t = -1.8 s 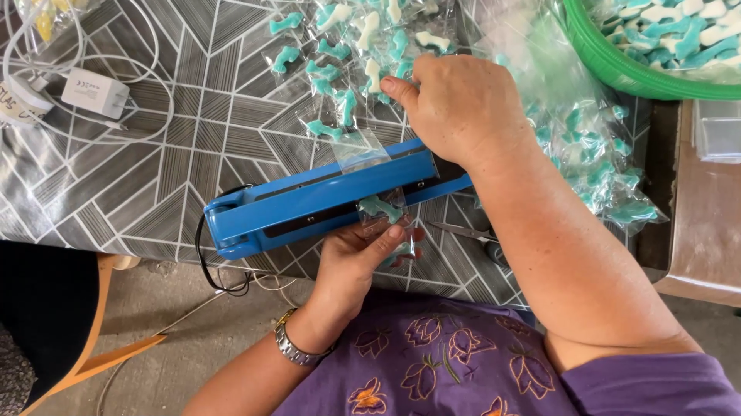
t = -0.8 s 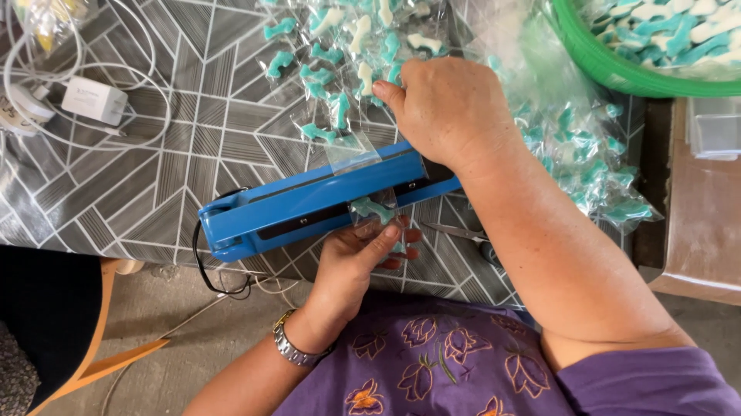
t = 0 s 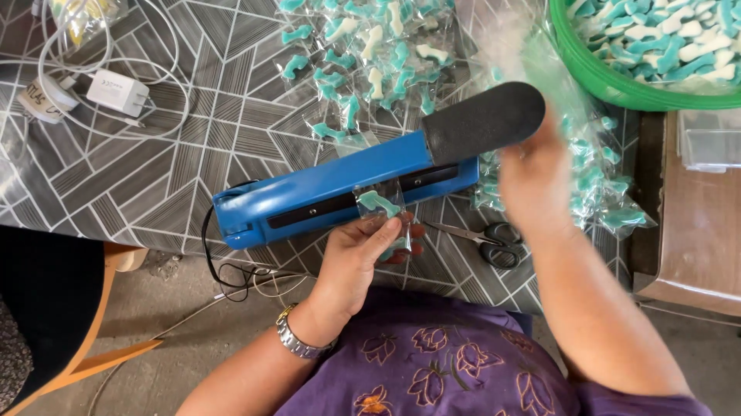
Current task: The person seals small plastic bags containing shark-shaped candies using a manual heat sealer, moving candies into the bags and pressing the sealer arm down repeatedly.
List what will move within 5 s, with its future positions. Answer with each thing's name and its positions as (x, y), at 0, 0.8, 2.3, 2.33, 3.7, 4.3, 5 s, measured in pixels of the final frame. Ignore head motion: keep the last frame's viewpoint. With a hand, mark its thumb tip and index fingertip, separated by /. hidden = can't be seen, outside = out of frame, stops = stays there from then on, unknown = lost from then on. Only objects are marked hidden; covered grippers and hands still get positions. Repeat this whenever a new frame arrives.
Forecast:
small clear bag of teal shark candies: (379, 203) (370, 209) (382, 203) (382, 202) (389, 215) (391, 213) (387, 204)
left hand: (403, 219)/(409, 226) (394, 226)/(401, 231) (403, 218)/(408, 215) (405, 217)/(408, 213) (386, 222)/(381, 211) (386, 222)/(372, 209) (374, 214)/(377, 208)
right hand: (515, 131)/(514, 102) (366, 273)/(344, 192) (436, 196)/(430, 195) (436, 195)/(429, 195) (401, 229)/(405, 232) (406, 226)/(408, 232) (399, 201)/(397, 210)

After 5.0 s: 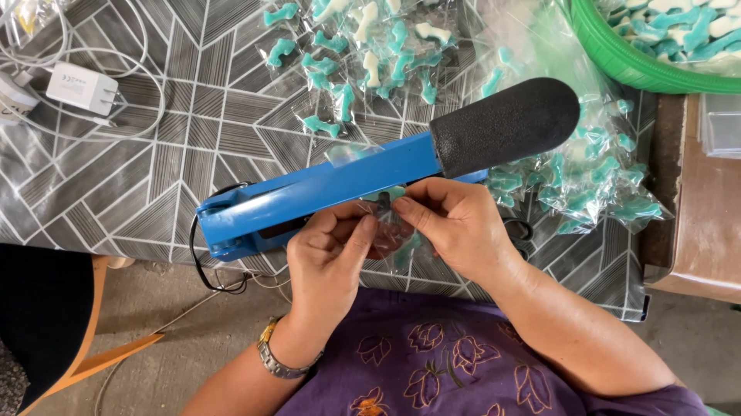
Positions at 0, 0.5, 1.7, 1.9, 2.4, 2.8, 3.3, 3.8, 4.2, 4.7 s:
left hand: (374, 221)/(377, 212) (378, 232)/(378, 207) (397, 256)/(398, 222) (398, 253)/(396, 223) (396, 254)/(393, 223) (394, 253)/(394, 225) (391, 251)/(390, 223) (397, 258)/(403, 236) (394, 259)/(405, 232) (398, 256)/(408, 258)
right hand: (401, 205)/(399, 213) (407, 197)/(417, 194) (400, 94)/(426, 26) (409, 107)/(420, 51) (409, 112)/(413, 51) (403, 105)/(393, 51) (404, 110)/(389, 54) (389, 88)/(394, 60) (392, 97)/(396, 81) (391, 99)/(394, 78)

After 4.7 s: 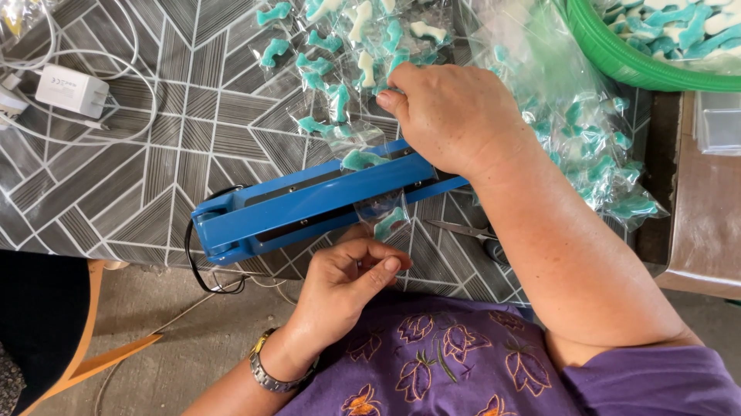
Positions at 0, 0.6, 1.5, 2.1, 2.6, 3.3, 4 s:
left hand: (396, 260)/(406, 261) (395, 254)/(409, 243) (378, 274)/(408, 260) (380, 271)/(403, 261) (394, 268)/(405, 248) (385, 273)/(406, 247) (386, 269)/(406, 247)
right hand: (387, 101)/(391, 79) (387, 106)/(388, 82) (406, 60)/(421, 62) (440, 251)/(452, 168) (383, 285)/(350, 192) (408, 234)/(424, 185) (409, 172)/(393, 149)

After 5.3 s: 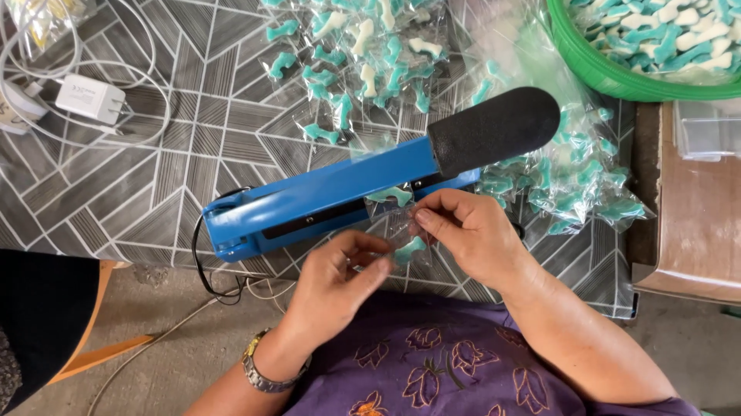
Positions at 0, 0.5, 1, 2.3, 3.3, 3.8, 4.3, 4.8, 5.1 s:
small clear bag of teal shark candies: (395, 214) (403, 237) (401, 244) (383, 217) (379, 215) stops
left hand: (391, 266)/(394, 257) (405, 246)/(397, 252) (400, 242)/(397, 240) (385, 236)/(388, 277) (385, 242)/(400, 239) (391, 247)/(400, 241) (396, 252)/(399, 246) (387, 243)/(396, 241) (380, 239)/(395, 241)
right hand: (420, 215)/(411, 220) (430, 251)/(420, 251) (421, 257)/(416, 254) (398, 101)/(435, 38) (405, 114)/(397, 87) (406, 115)/(396, 96) (405, 115)/(397, 95) (406, 114)/(402, 94) (429, 87)/(450, 105)

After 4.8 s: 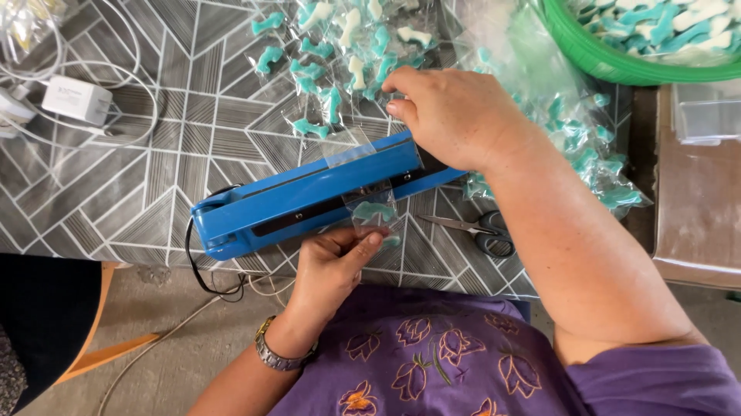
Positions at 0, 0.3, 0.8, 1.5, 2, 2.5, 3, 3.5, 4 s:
left hand: (377, 237)/(386, 235) (370, 234)/(386, 236) (368, 233)/(371, 265) (370, 234)/(349, 276) (370, 235)/(371, 267) (369, 231)/(375, 256) (369, 232)/(377, 256) (369, 232)/(373, 261) (369, 232)/(387, 239)
right hand: (393, 106)/(389, 86) (412, 78)/(435, 96) (420, 222)/(425, 134) (343, 289)/(340, 185) (360, 276)/(371, 190) (371, 231)/(363, 203) (420, 174)/(387, 165) (391, 167)/(363, 147) (385, 173)/(380, 138)

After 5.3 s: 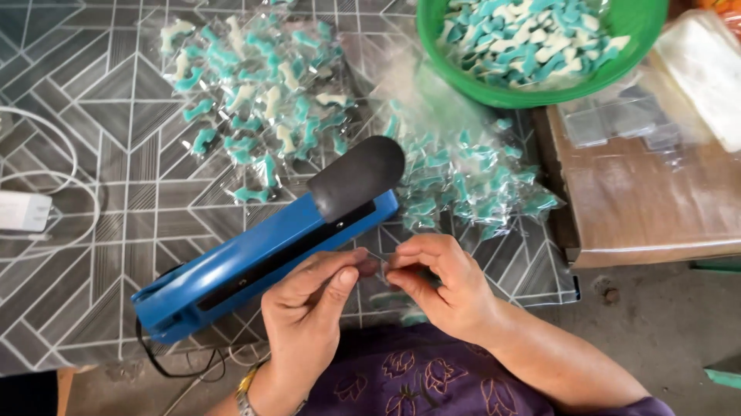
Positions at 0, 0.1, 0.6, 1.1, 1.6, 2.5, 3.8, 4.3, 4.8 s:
small clear bag of teal shark candies: (384, 288) (389, 282) (381, 265) (398, 278) (401, 259) (394, 275) (392, 275) (391, 269) (345, 270)
teal shark-shaped candy: hidden hidden hidden (535, 45) (430, 221) (419, 248) hidden (392, 268) (339, 266)
left hand: (356, 274)/(364, 255) (370, 267)/(371, 252) (375, 267)/(377, 256) (404, 239)/(409, 241) (404, 243)/(410, 218) (408, 251)/(411, 228) (407, 262)/(386, 231) (370, 257)/(372, 254) (306, 280)/(314, 258)
right hand: (397, 278)/(402, 248) (404, 261)/(408, 236) (526, 53)/(545, 54) (528, 69)/(539, 54) (445, 220)/(429, 210) (422, 261)/(421, 244) (409, 264)/(407, 266) (406, 245)/(421, 223) (350, 241)/(363, 224)

